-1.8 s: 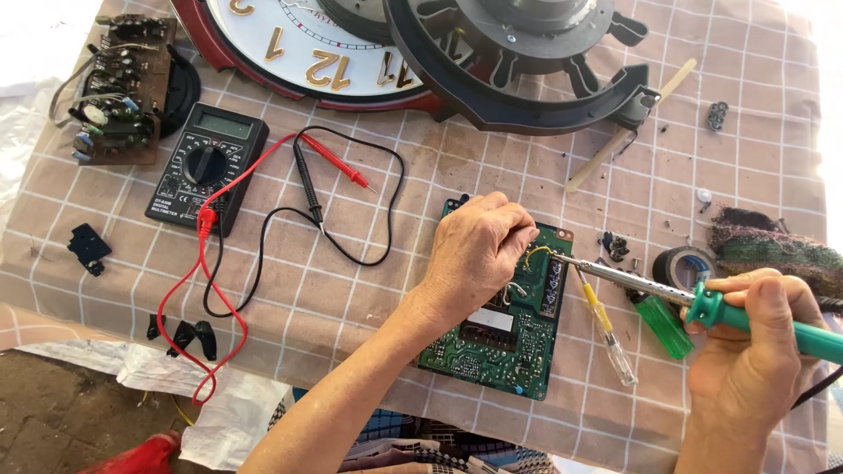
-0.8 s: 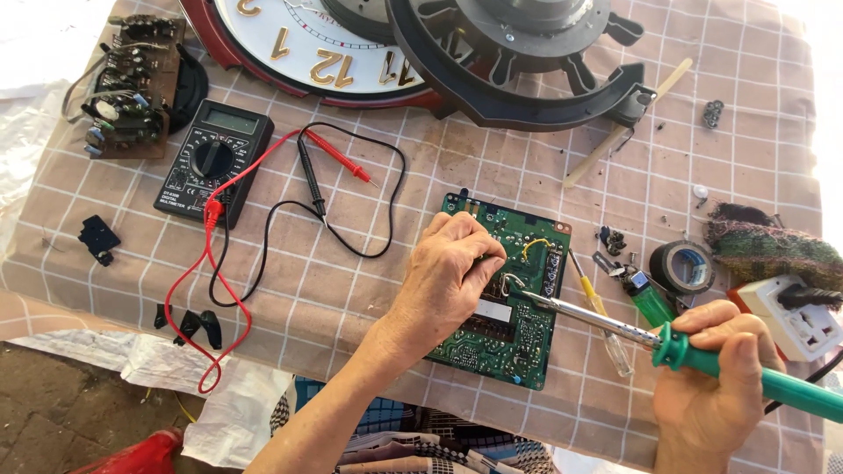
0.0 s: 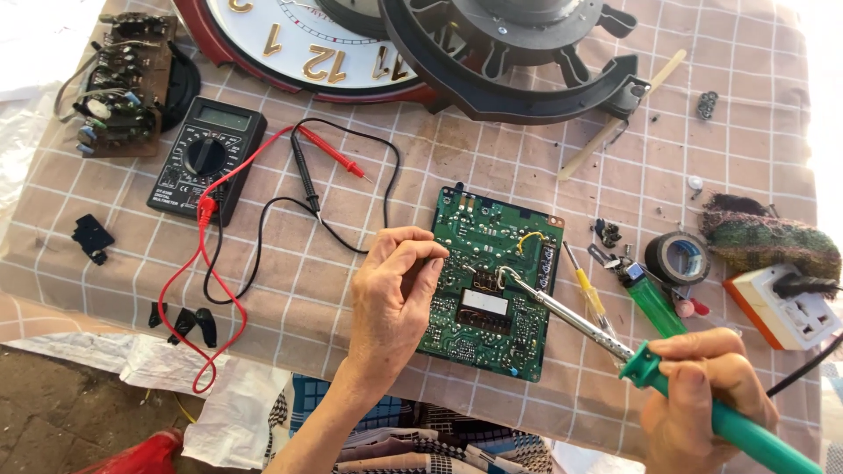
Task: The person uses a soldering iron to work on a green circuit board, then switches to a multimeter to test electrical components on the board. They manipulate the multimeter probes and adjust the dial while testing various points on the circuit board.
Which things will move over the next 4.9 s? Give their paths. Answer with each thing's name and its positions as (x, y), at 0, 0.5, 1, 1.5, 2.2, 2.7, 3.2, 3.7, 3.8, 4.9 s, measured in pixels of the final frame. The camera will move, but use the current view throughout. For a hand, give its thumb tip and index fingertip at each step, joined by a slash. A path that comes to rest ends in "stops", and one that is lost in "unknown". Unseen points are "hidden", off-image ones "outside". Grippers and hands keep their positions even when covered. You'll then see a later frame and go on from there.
green-handled soldering iron: (648, 369) (654, 365) (645, 354) (644, 351) (645, 352) (604, 339) (596, 326) (589, 332) (593, 326) (599, 336)
right hand: (695, 360)/(674, 374) (711, 356)/(675, 362) (702, 350)/(670, 354) (701, 350)/(669, 353) (677, 328)/(678, 365) (611, 313)/(638, 364) (593, 295)/(630, 336) (576, 317)/(602, 350) (576, 317)/(611, 334) (585, 334)/(612, 348)

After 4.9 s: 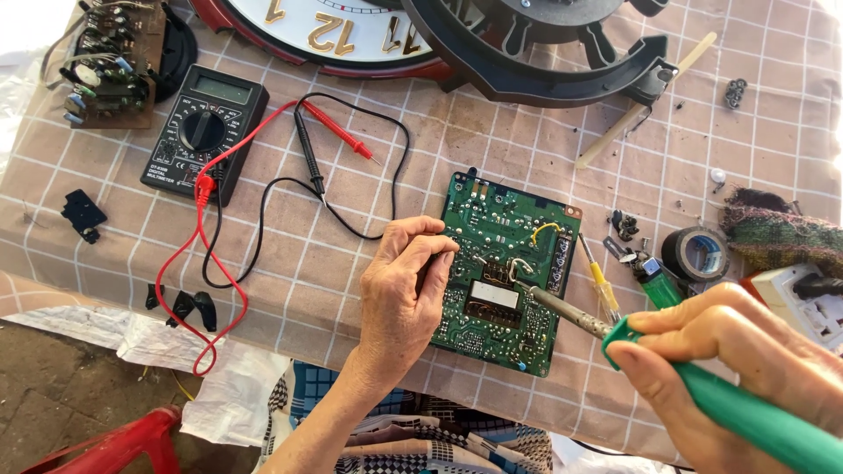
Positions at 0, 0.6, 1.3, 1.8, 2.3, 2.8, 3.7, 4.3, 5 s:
green-handled soldering iron: (627, 345) (662, 357) (659, 356) (650, 373) (631, 359) (616, 355) (598, 355) (588, 346) (578, 352)
left hand: (448, 252)/(457, 247) (449, 255)/(457, 250) (498, 277)/(487, 269) (500, 276)/(491, 271) (432, 263)/(433, 248) (424, 264)/(427, 250) stops
right hand: (612, 342)/(640, 359) (694, 353)/(693, 352) (698, 350)/(693, 354) (669, 377)/(676, 386) (672, 358)/(663, 359) (651, 353)/(642, 354) (617, 368)/(623, 359) (613, 354)/(618, 350) (588, 355)/(602, 363)

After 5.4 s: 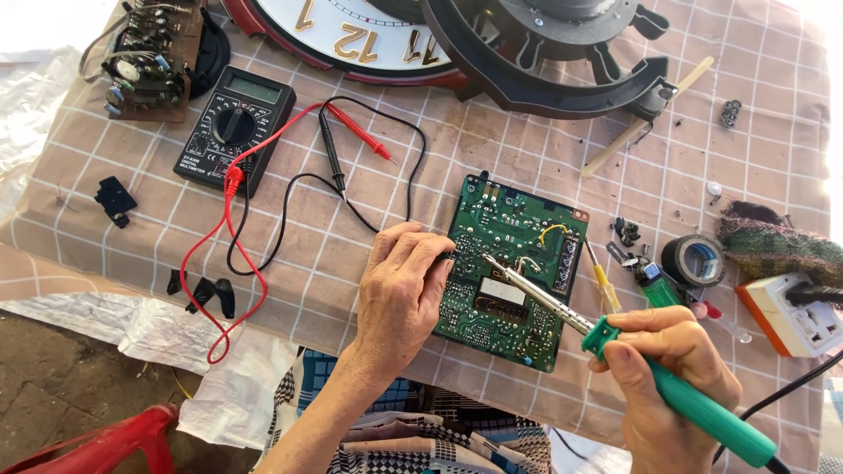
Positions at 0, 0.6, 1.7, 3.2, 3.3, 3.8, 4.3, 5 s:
green-handled soldering iron: (606, 340) (641, 378) (645, 378) (619, 392) (615, 400) (772, 354) (725, 293) (691, 288)
left hand: (449, 260)/(453, 247) (456, 257)/(462, 248) (495, 298)/(489, 293) (477, 290)/(492, 287) (479, 292)/(493, 286) (486, 293)/(497, 290) (447, 301)/(459, 297) (395, 310)/(408, 305)
right hand: (612, 343)/(625, 348) (682, 365)/(661, 379) (685, 368)/(665, 380) (654, 384)/(639, 395) (650, 392)/(641, 405) outside/(807, 377) (825, 355)/(755, 304) (772, 335)/(718, 317)

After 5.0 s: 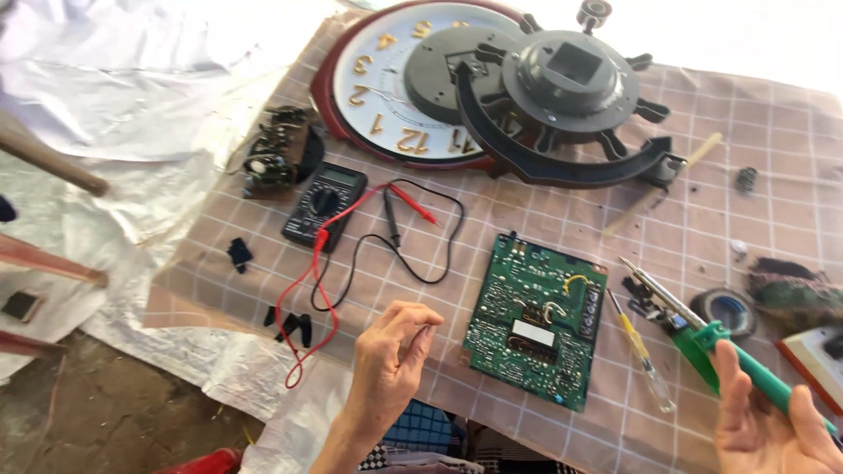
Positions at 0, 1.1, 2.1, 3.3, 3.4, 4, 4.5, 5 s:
red multimeter probe: (414, 204) (414, 204) (431, 204) (500, 290) (531, 350) (584, 447) outside (596, 460)
black multimeter probe: (391, 220) (391, 220) (392, 228) (446, 313) hidden hidden hidden outside
left hand: (431, 326)/(441, 323) (363, 278)/(368, 268) (400, 193)/(392, 188) (495, 260)/(497, 270) (522, 302)/(529, 329) outside/(649, 471) outside (535, 441)/(591, 416)
right hand: (798, 379)/(751, 367) (744, 396)/(697, 359) (735, 410)/(737, 410) (739, 450)/(724, 428) (730, 452)/(707, 431) outside/(648, 426) outside/(618, 454) outside/(623, 467)

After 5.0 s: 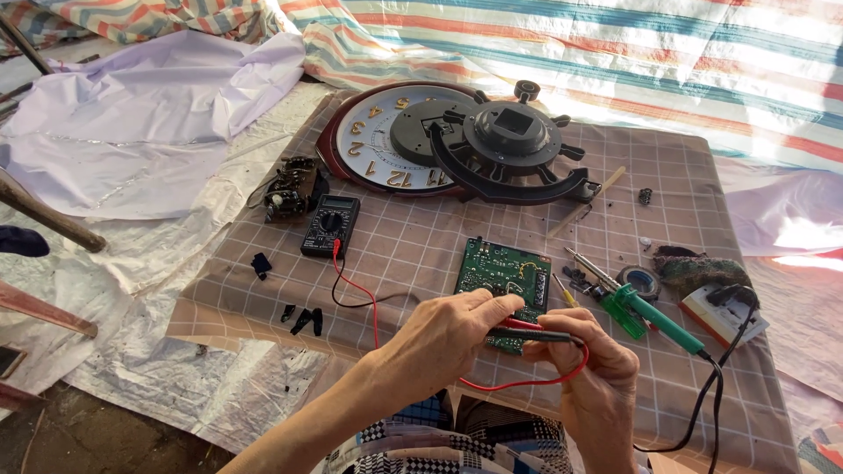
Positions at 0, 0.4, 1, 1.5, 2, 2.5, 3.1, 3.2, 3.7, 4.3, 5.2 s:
red multimeter probe: (524, 325) (527, 338) (537, 337) (527, 348) (523, 349) (524, 353) (524, 336) (509, 299) (526, 300) (555, 341) (618, 328)
black multimeter probe: (529, 336) (519, 354) (525, 349) (512, 354) (513, 357) (517, 362) (525, 347) (512, 308) (531, 311) (547, 352) (609, 341)
left hand: (487, 318)/(517, 294) (492, 304)/(503, 298) (526, 365)/(524, 322) (516, 346)/(520, 332) (519, 347)/(519, 337) (524, 352)/(521, 346) (518, 325)/(523, 324) (493, 296)/(500, 291) (511, 296)/(522, 295) (532, 326)/(538, 319) (494, 298)/(490, 289)
right hand: (556, 340)/(540, 326) (590, 345)/(584, 294) (551, 358)/(527, 371) (544, 370)/(521, 373) (542, 372)/(529, 370) (545, 367)/(530, 374) (541, 351)/(540, 339) (569, 332)/(582, 316) (551, 318)/(541, 306) (569, 348)/(561, 340) (629, 320)/(620, 322)

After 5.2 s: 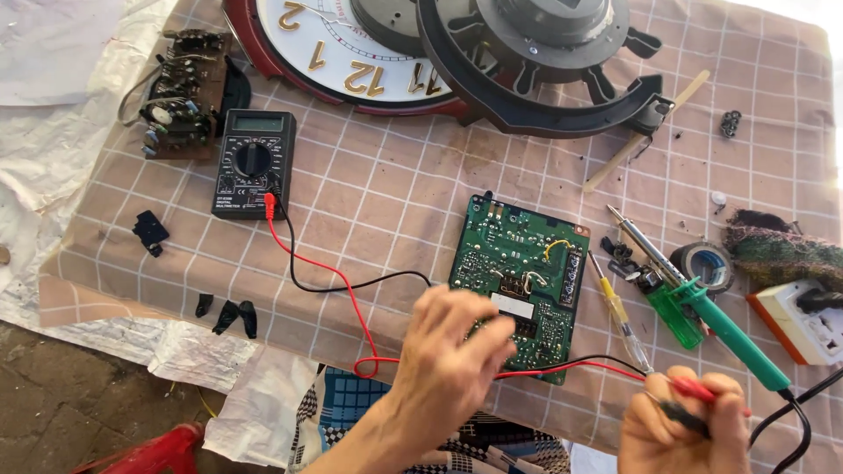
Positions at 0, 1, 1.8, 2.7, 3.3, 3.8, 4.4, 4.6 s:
green and brown circuit board: (518, 287) (518, 276) (507, 254) (520, 271) (502, 271) (494, 270) stops
red multimeter probe: (701, 392) (686, 410) outside outside (766, 335) (788, 315) (748, 376) (716, 381)
black multimeter probe: (688, 419) (665, 431) outside outside (756, 364) (783, 355) (731, 405) (708, 412)
left hand: (515, 339)/(509, 326) (498, 246)/(485, 235) (572, 266)/(613, 217) (514, 203)/(492, 194) (472, 207)/(461, 191) (587, 420)/(581, 354) (505, 397)/(534, 377) (510, 383)/(505, 369)
right hand: (730, 398)/(711, 392) (704, 414)/(690, 406) outside outside (791, 341)/(773, 335) (801, 311)/(787, 299) (782, 373)/(768, 365) (745, 375)/(730, 378)

